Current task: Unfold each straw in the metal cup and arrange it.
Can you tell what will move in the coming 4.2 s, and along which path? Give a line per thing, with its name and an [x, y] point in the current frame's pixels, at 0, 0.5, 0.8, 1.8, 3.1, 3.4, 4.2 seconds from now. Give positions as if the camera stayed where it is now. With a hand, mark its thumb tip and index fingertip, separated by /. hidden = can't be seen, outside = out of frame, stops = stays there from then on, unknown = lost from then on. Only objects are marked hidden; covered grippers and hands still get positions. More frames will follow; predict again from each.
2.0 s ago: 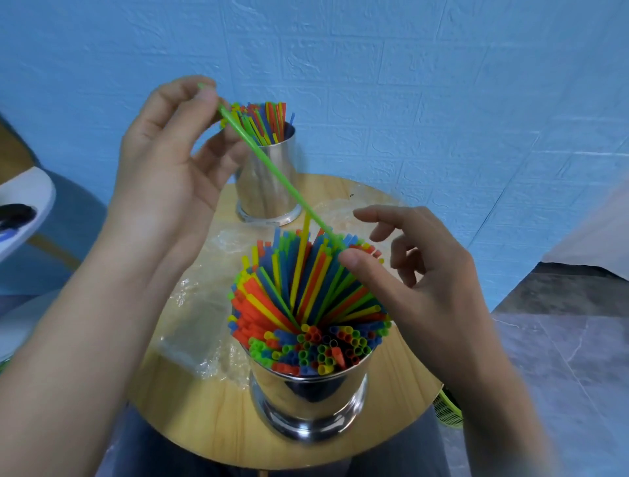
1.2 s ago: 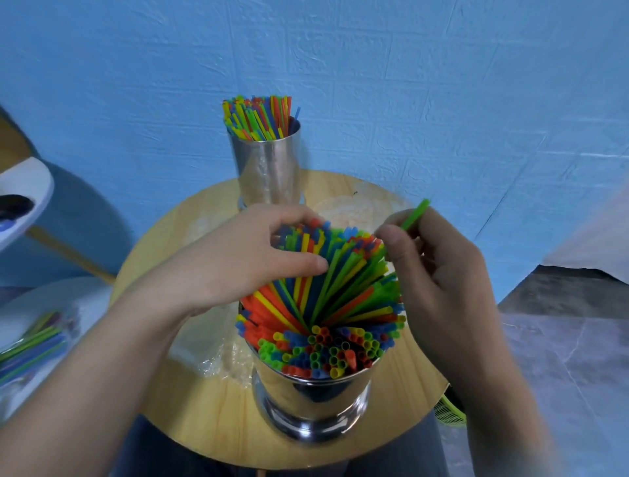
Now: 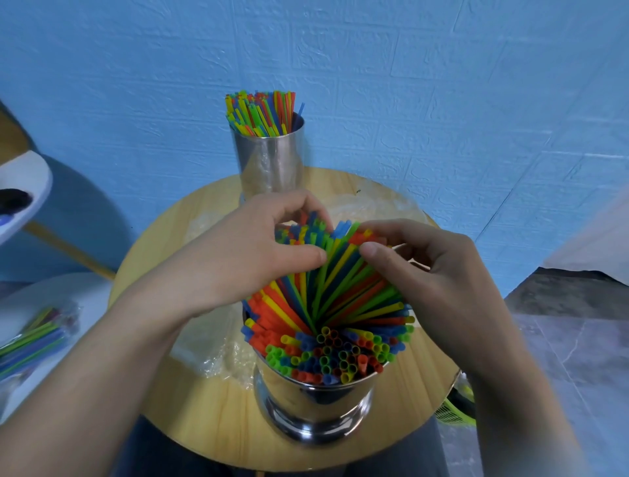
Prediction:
red straw: hidden hidden hidden hidden [360, 210] [352, 215] [339, 169]
left hand: [330, 258]/[335, 238] [357, 265]/[355, 222] [347, 249]/[344, 234] [366, 255]/[362, 244] [382, 231]/[383, 220] [373, 240]/[371, 216] [237, 77]/[238, 81]
right hand: [365, 247]/[354, 240] [368, 240]/[356, 232] [390, 236]/[368, 234] [383, 244]/[368, 244] [367, 234]/[368, 234] [363, 240]/[363, 244] [377, 238]/[373, 225]

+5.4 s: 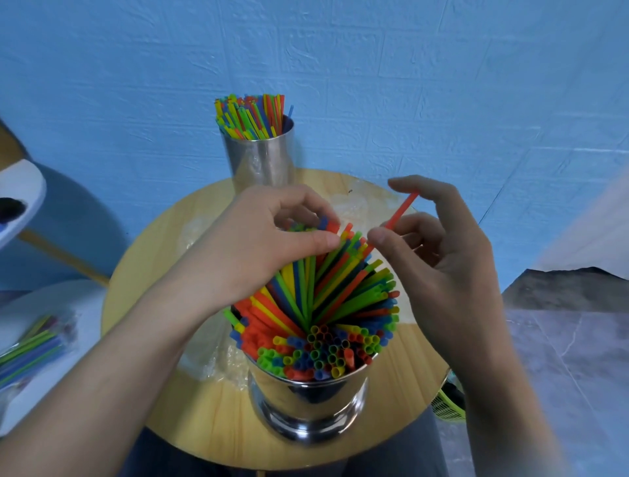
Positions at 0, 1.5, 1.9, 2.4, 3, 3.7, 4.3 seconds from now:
red straw: hidden hidden hidden hidden hidden [308, 196] [443, 209]
left hand: [344, 237]/[343, 226] [344, 249]/[334, 238] [346, 250]/[342, 247] [341, 252]/[339, 253] [360, 254]/[349, 248] [308, 139]/[313, 130] [322, 214]/[326, 197]
right hand: [371, 231]/[388, 191] [359, 243]/[352, 246] [351, 245]/[346, 249] [362, 244]/[356, 239] [362, 246]/[361, 238] [370, 239]/[367, 230] [507, 178]/[480, 198]

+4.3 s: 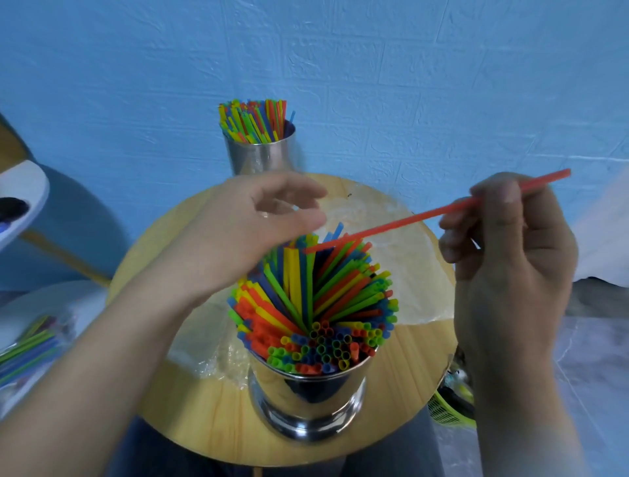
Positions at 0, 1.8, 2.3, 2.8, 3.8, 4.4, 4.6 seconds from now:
red straw: [438, 211] [421, 194] hidden hidden [363, 245] [344, 271] hidden
blue straw: hidden [395, 199] hidden hidden [354, 277] [350, 280] [350, 280]
left hand: [322, 215]/[327, 199] [293, 181]/[299, 188] unknown
right hand: [498, 182]/[472, 200] [451, 194]/[426, 187] unknown

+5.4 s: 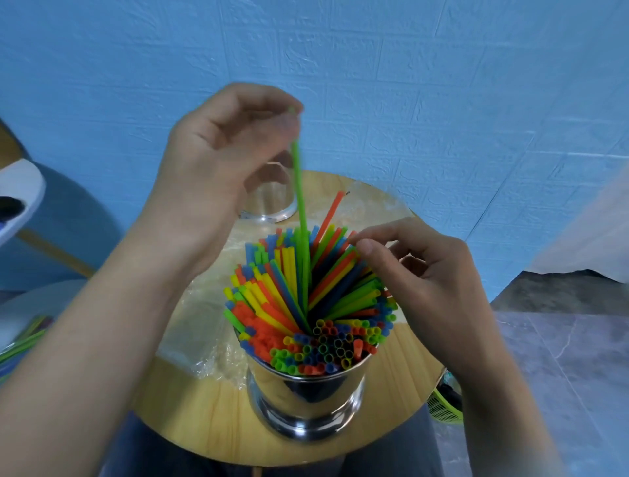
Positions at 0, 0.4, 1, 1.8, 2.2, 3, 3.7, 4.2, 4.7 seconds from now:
green straw: [300, 197] [304, 174] [411, 240] [382, 255] [376, 258] [351, 284] [342, 286] hidden hidden
blue straw: hidden hidden hidden hidden hidden [341, 254] [321, 163] [471, 232] [365, 264]
left hand: [300, 130]/[301, 120] [215, 100]/[212, 104] [348, 258]/[353, 241] [347, 240]/[351, 225] [340, 236]/[331, 221] [362, 232]/[358, 225] [251, 85]/[249, 76] [360, 260]/[362, 195] [332, 252]/[342, 238]
right hand: [360, 242]/[352, 246] [362, 238]/[361, 216] [458, 193]/[441, 220] [416, 207]/[402, 232] [410, 207]/[393, 232] [377, 231]/[362, 250] [368, 244]/[371, 208] [559, 191]/[509, 217] [374, 236]/[369, 238]

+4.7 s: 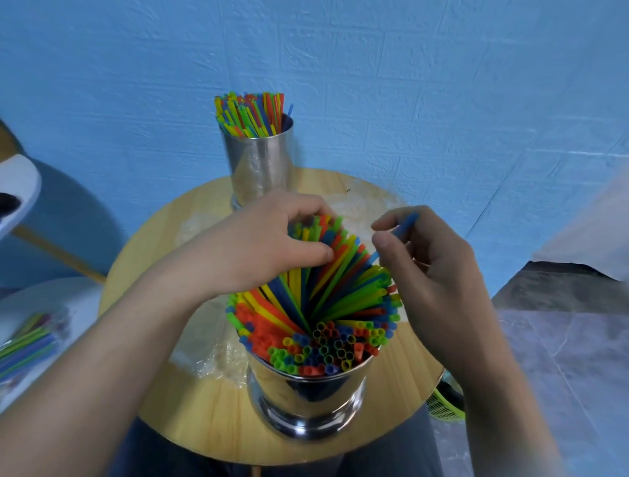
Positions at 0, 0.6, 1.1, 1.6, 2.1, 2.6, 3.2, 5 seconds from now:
blue straw: [369, 263] [350, 277] hidden hidden hidden hidden hidden hidden
blue straw: hidden hidden hidden [316, 191] [430, 198] [379, 257] [348, 282] hidden
left hand: [334, 250]/[344, 236] [340, 251]/[341, 244] [342, 253]/[349, 235] [326, 144]/[325, 143] [309, 184]/[308, 180] [350, 266]/[347, 221] [317, 226]/[320, 233] unknown
right hand: [377, 234]/[372, 237] [365, 243]/[357, 255] [363, 240]/[367, 249] [379, 225]/[379, 230] [471, 193]/[455, 196] [392, 225]/[381, 249] [381, 233]/[356, 235] unknown

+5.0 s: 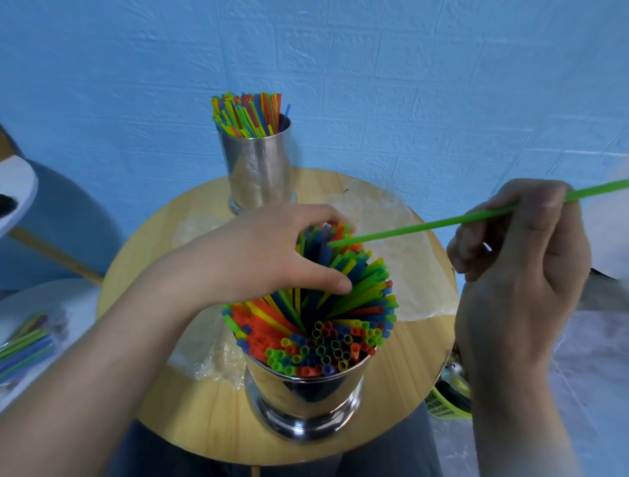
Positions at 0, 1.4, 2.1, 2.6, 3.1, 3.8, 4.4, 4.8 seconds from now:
red straw: hidden hidden [307, 153] [457, 216] [368, 270] [366, 276] [347, 292] [347, 292]
blue straw: hidden hidden hidden hidden hidden hidden [325, 205] [319, 176]

